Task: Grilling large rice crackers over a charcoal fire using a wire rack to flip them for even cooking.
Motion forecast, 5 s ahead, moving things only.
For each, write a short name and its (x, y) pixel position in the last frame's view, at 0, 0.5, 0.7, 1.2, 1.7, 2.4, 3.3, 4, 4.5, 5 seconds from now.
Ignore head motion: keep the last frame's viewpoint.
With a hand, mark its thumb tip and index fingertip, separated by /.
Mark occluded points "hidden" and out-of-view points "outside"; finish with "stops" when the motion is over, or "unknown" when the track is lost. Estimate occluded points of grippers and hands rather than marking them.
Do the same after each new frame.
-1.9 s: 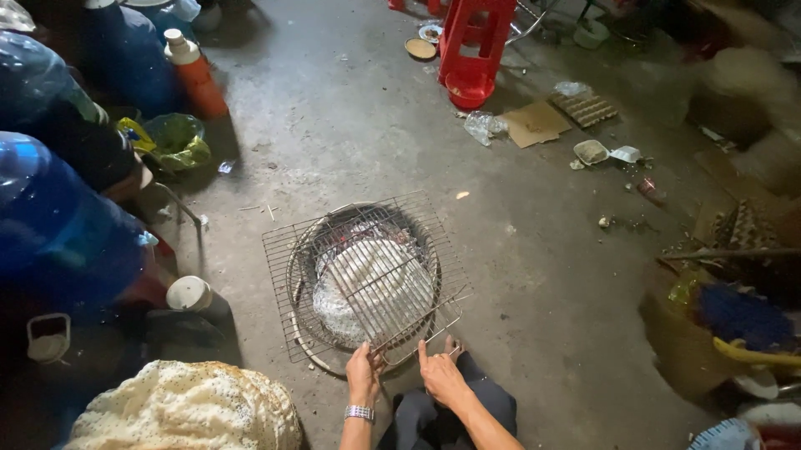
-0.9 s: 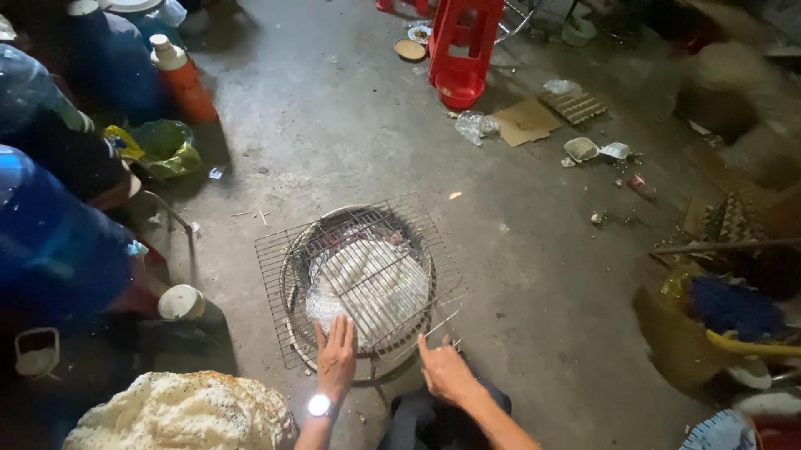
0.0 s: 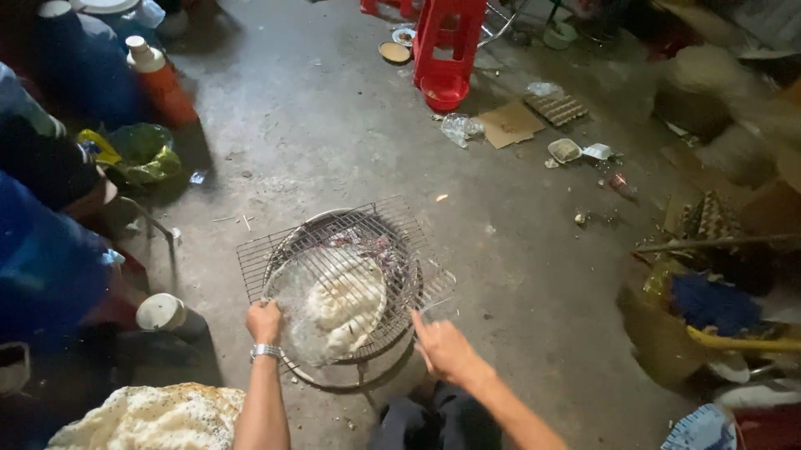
round white rice cracker: (325, 305) (312, 318) (311, 319) (309, 321) (344, 285) (342, 315) (334, 325) (335, 329) (332, 330) (343, 302)
wire rack with handle: (369, 266) (365, 282) (363, 285) (362, 287) (351, 231) (358, 280) (369, 279) (382, 272) (381, 271) (350, 231)
left hand: (273, 302)/(271, 307) (250, 303)/(240, 299) (286, 344)/(287, 307) (327, 362)/(336, 337) (327, 307)/(322, 290) (300, 316)/(300, 326) (287, 338)/(275, 339) (285, 326)/(276, 334) (351, 384)/(360, 348) (329, 330)/(331, 309)
right hand: (421, 345)/(417, 311) (414, 380)/(408, 351) (416, 383)/(407, 354) (410, 382)/(406, 352) (392, 237)/(388, 198) (406, 375)/(402, 347) (413, 377)/(415, 345) (436, 348)/(431, 325) (434, 350)/(430, 326) (417, 253)/(413, 232)

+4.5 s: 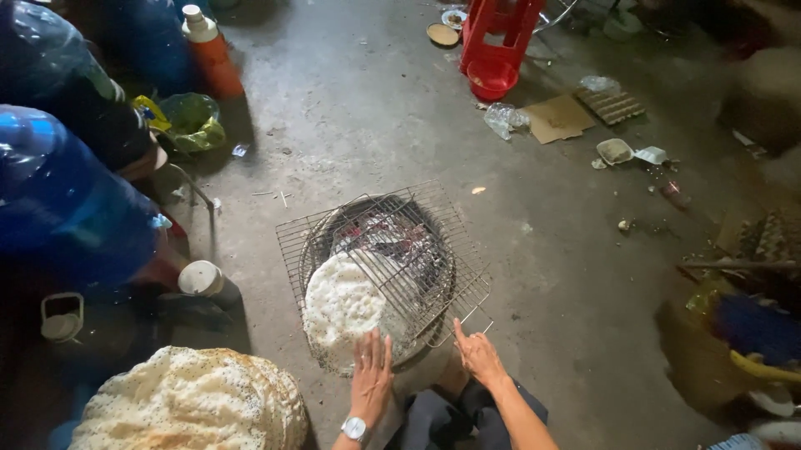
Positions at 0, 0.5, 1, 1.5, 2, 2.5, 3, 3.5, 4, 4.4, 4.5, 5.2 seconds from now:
round white rice cracker: (360, 311) (377, 286) (378, 285) (372, 296) (371, 296) (371, 296) (371, 296) (370, 281) (366, 282) (376, 279) (369, 283) (344, 296)
wire rack with handle: (411, 259) (395, 216) (403, 239) (396, 268) (395, 268) (394, 270) (393, 269) (398, 253) (392, 212) (386, 183) (368, 211) (400, 264)
left hand: (373, 366)/(387, 333) (362, 312)/(367, 291) (338, 301)/(344, 297) (327, 310)/(328, 319) (326, 320)/(313, 311) (385, 372)/(350, 347) (384, 373)/(350, 347) (406, 347)/(366, 322) (408, 304)/(402, 284) (338, 288)/(334, 270) (318, 303)/(325, 303) (305, 293)/(290, 294)
right hand: (456, 344)/(454, 320) (461, 246)/(459, 224) (436, 316)/(434, 287) (424, 372)/(429, 344) (425, 370)/(429, 344) (425, 370)/(428, 344) (425, 369)/(428, 343) (422, 357)/(426, 326) (414, 245)/(412, 207) (394, 172)/(393, 141) (398, 197)/(394, 165) (441, 353)/(444, 327)

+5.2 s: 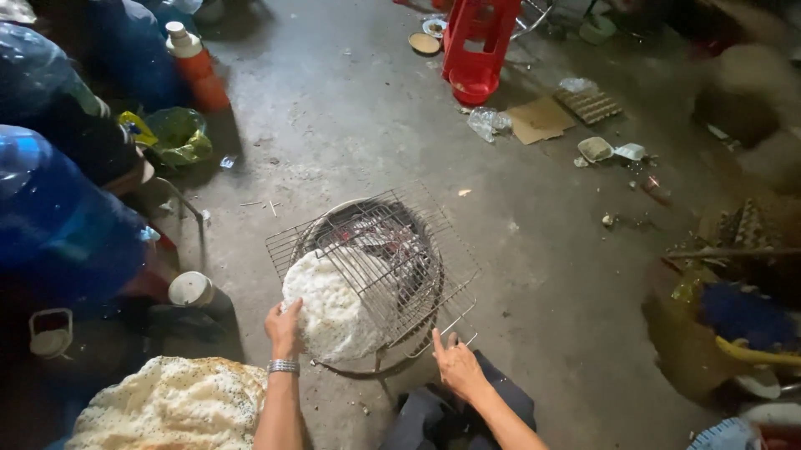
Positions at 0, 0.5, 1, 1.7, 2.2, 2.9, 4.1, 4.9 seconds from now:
round white rice cracker: (338, 304) (334, 307) (336, 306) (336, 306) (335, 306) (335, 307) (373, 288) (386, 295)
wire rack with handle: (392, 269) (391, 269) (394, 270) (393, 270) (392, 270) (393, 271) (380, 221) (392, 276)
left hand: (299, 302)/(284, 304) (292, 305)/(277, 306) (304, 341)/(271, 328) (335, 368)/(333, 330) (324, 361)/(331, 326) (318, 361)/(327, 323) (347, 318)/(350, 331) (381, 362)/(384, 362)
right hand: (436, 355)/(438, 329) (435, 356)/(434, 332) (436, 355)/(435, 332) (433, 355)/(431, 332) (434, 356)/(431, 332) (435, 358)/(432, 334) (407, 220)/(408, 211) (422, 373)/(428, 346)

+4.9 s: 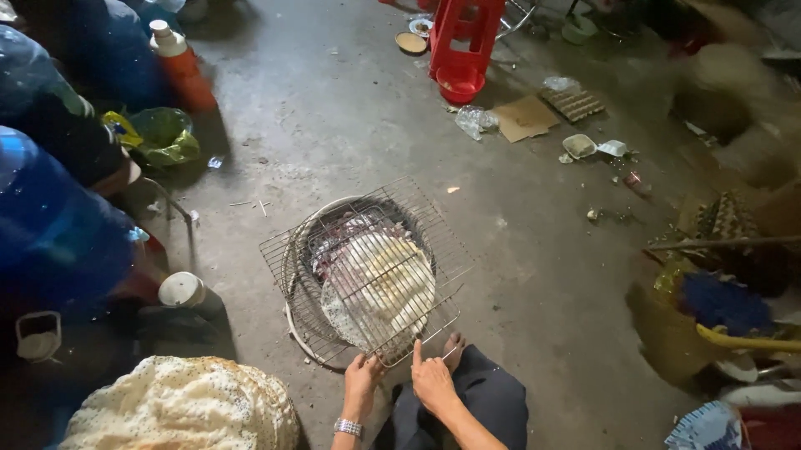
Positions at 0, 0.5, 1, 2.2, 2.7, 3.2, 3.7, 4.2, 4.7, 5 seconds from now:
round white rice cracker: (378, 291) (378, 293) (378, 293) (365, 264) (347, 284) (346, 282) (355, 281) stops
wire rack with handle: (383, 273) (383, 273) (383, 273) (378, 185) (383, 189) (374, 209) (384, 270) stops
left hand: (374, 358)/(377, 357) (363, 377)/(366, 370) (368, 373)/(361, 362) (355, 295)/(347, 270) (328, 331)/(333, 322) (367, 322)/(373, 321) (377, 365)/(384, 362) (339, 401)/(343, 396) (352, 386)/(350, 376) (353, 380)/(346, 368)
right hand: (415, 367)/(420, 340) (422, 371)/(419, 340) (420, 372)/(419, 340) (418, 160)/(419, 130) (416, 193)/(415, 159) (411, 226)/(406, 195) (415, 363)/(424, 333) (418, 363)/(424, 334) (428, 366)/(427, 335) (429, 366)/(427, 335)

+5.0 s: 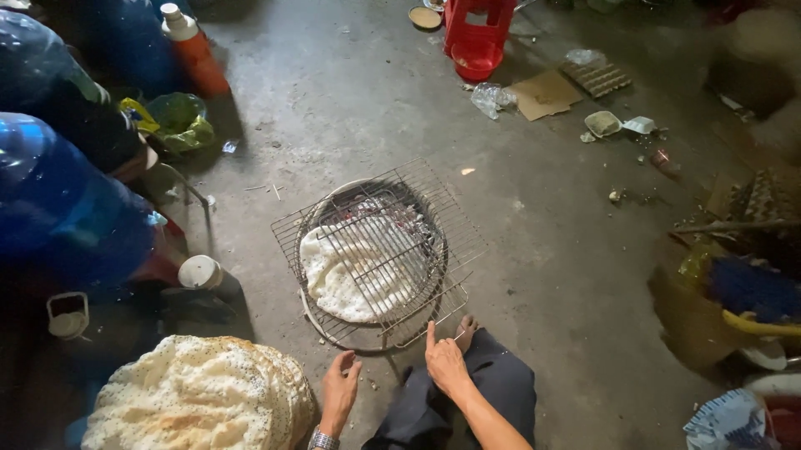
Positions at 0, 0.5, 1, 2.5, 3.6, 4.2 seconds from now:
round white rice cracker: (362, 269) (362, 269) (362, 269) (360, 269) (356, 244) (354, 271)
wire rack with handle: (393, 259) (393, 259) (392, 259) (390, 260) (384, 209) (378, 205)
left hand: (359, 366)/(353, 353) (364, 362)/(353, 347) (365, 353)/(346, 331) (371, 328)/(352, 298) (368, 263)/(361, 248) (299, 289)/(309, 291)
right hand: (435, 353)/(434, 322) (436, 352)/(434, 322) (436, 354)/(434, 323) (436, 356)/(433, 323) (431, 250)/(432, 207) (424, 232)/(408, 200)

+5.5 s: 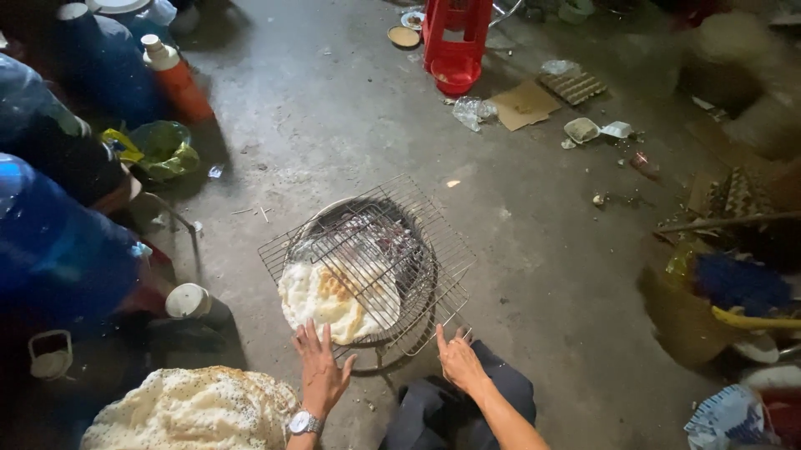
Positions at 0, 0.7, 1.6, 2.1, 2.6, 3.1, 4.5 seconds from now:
round white rice cracker: (339, 291) (338, 292) (338, 284) (372, 287) (353, 294) (360, 298) (359, 302)
wire rack with handle: (389, 266) (391, 266) (385, 258) (371, 191) (373, 255) (376, 280) (375, 281)
left hand: (355, 354)/(326, 322) (358, 347)/(335, 310) (342, 332)/(344, 306) (336, 295)/(325, 283) (316, 326)/(321, 321) (328, 344)/(334, 342) (361, 365)/(335, 330)
right hand: (445, 353)/(441, 325) (447, 354)/(441, 325) (446, 349)/(442, 317) (406, 176)/(403, 138) (410, 346)/(413, 313) (416, 377)/(413, 344) (417, 379)/(414, 346)

